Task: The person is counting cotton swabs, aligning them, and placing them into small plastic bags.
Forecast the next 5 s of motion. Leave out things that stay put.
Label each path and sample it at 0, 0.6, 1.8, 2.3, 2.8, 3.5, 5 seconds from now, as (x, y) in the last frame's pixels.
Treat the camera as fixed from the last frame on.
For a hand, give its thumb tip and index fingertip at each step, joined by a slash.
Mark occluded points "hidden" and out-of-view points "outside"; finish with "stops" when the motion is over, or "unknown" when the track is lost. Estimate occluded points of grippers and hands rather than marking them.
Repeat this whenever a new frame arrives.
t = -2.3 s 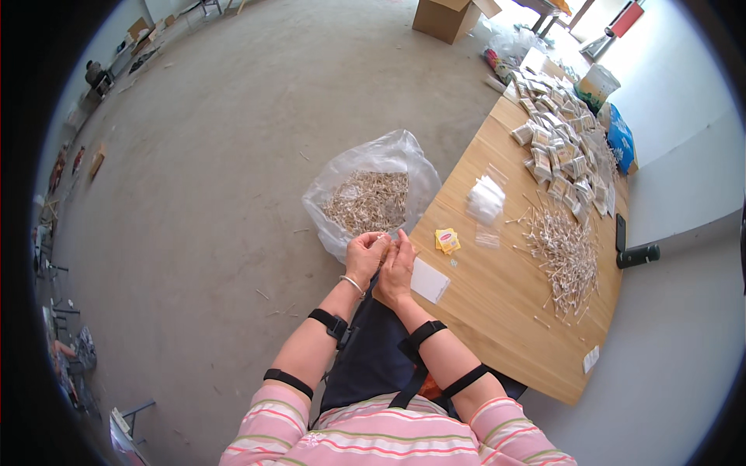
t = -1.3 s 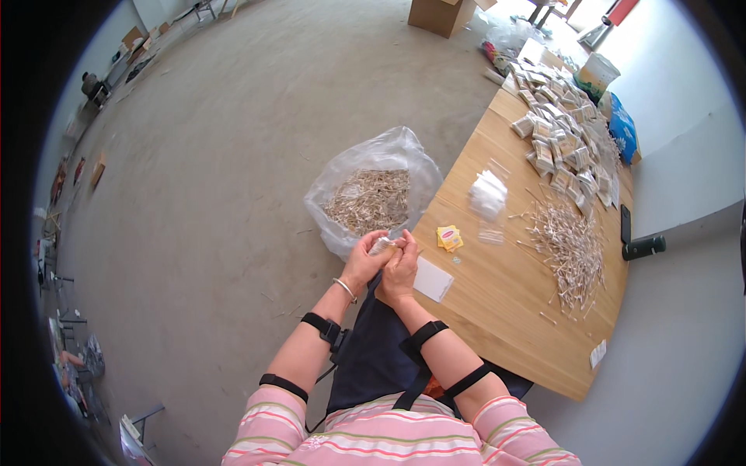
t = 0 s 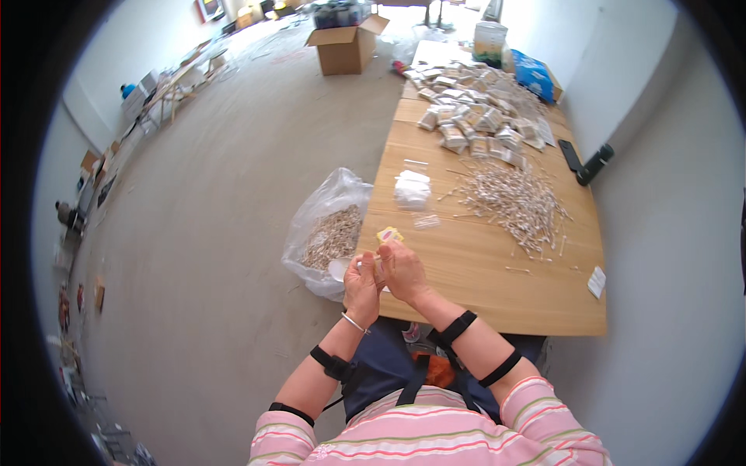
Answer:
small labelled bag filled with cotton swabs: (375, 268) (448, 291) stops
left hand: (364, 256)/(375, 261) (462, 300)/(467, 293) (457, 307)/(462, 301) (460, 308)/(466, 301) unknown
right hand: (386, 244)/(385, 250) (466, 278)/(458, 270) (470, 297)/(470, 282) (466, 292)/(469, 287) (463, 274)/(462, 270) (465, 277)/(463, 264) (462, 294)/(461, 287)

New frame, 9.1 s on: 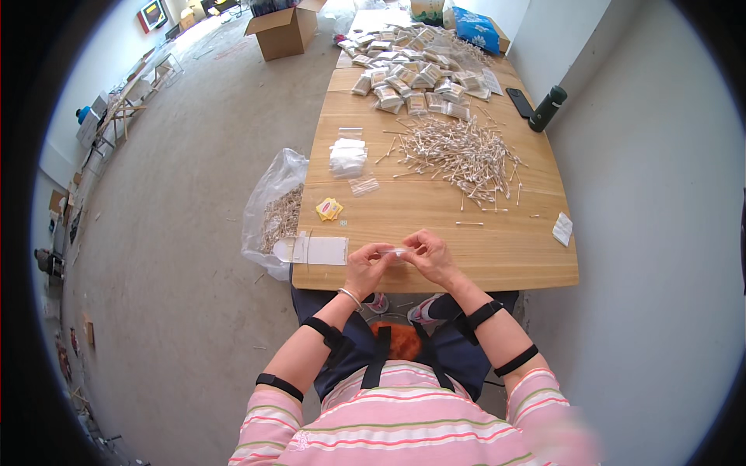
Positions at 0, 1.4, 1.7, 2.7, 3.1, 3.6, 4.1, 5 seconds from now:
small empty clear plastic bag: (364, 188) (364, 188) (364, 188) (361, 190) (366, 205) (358, 247) (331, 241) (299, 247)
left hand: (392, 254)/(390, 248) (398, 260)/(397, 228) (412, 273)/(416, 255) (360, 263)/(360, 257) (361, 260)/(360, 254) (350, 240)/(356, 244) (313, 233)/(322, 233) (299, 260)/(300, 260)
right hand: (404, 251)/(407, 250) (406, 236)/(409, 237) (400, 244)/(394, 248) (369, 195)/(377, 181) (372, 215)/(373, 209) (367, 249)/(364, 238) (339, 234)/(335, 236) (298, 254)/(302, 258)

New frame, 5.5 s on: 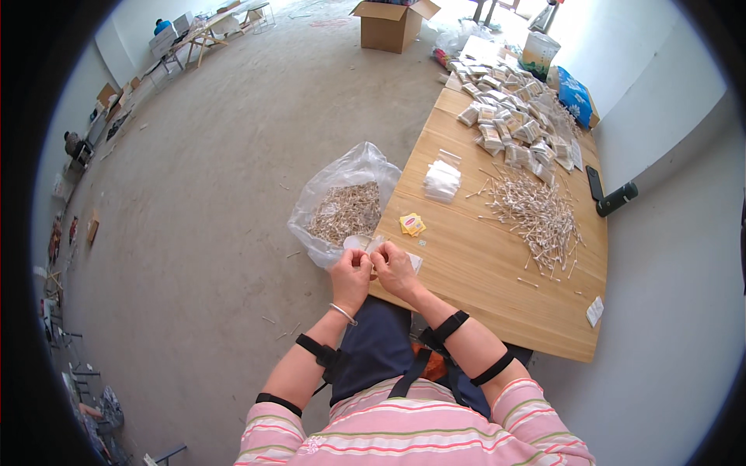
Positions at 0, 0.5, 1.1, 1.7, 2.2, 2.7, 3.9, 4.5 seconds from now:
small empty clear plastic bag: (372, 248) (369, 241) (356, 233) (335, 239) (355, 247) (359, 248) (352, 246) (352, 246)
left hand: (366, 254)/(364, 256) (365, 250)/(353, 245) (358, 251)/(345, 246) (331, 242)/(337, 250) (350, 253)/(355, 259) (365, 263)/(364, 272) (450, 280)/(453, 267) (451, 273)/(453, 267)
right hand: (374, 254)/(377, 258) (376, 253)/(380, 256) (376, 247)/(380, 247) (347, 233)/(349, 234) (367, 236)/(367, 234) (370, 238)/(368, 234) (462, 283)/(472, 263) (503, 275)/(508, 271)

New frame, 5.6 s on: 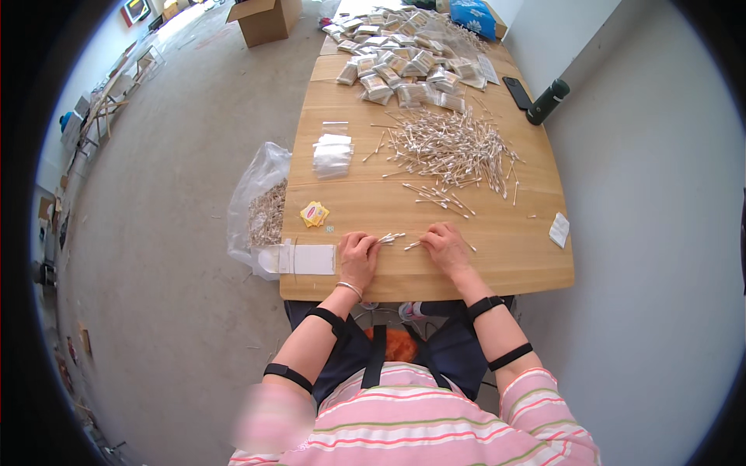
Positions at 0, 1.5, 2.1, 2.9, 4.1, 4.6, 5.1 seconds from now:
small bunch of cotton swabs: (388, 239) (373, 245) (376, 245) (374, 247) (374, 245) stops
left hand: (379, 245)/(376, 241) (353, 232)/(352, 222) (350, 230)/(350, 219) unknown
right hand: (423, 245)/(423, 239) (367, 268)/(382, 230) (372, 260)/(390, 223) (384, 254)/(389, 218) (383, 256)/(384, 240) (363, 261)/(375, 221) (361, 255)/(384, 218)

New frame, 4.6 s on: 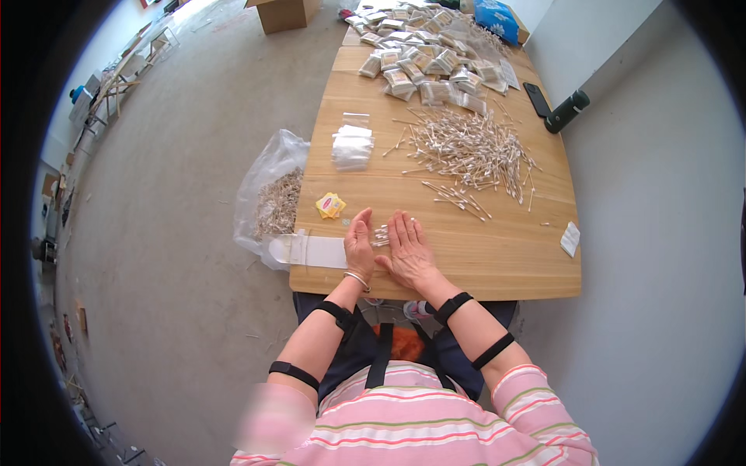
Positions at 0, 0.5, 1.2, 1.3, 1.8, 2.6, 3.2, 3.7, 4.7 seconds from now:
small bunch of cotton swabs: (385, 236) (390, 235) (409, 241) (410, 241) (405, 242) (393, 248) stops
left hand: (359, 218)/(369, 209) (368, 221)/(376, 210) (405, 258)/(405, 228) (404, 259)/(404, 229) (399, 247)/(393, 221) (373, 231)/(377, 218) (367, 228)/(376, 216) stops
right hand: (378, 256)/(393, 216) (376, 249)/(402, 214) (464, 223)/(468, 218) (454, 223)/(456, 220) (453, 223)/(458, 222) (405, 234)/(406, 219) (396, 242)/(410, 218) (376, 280)/(395, 237) (380, 273)/(406, 235)

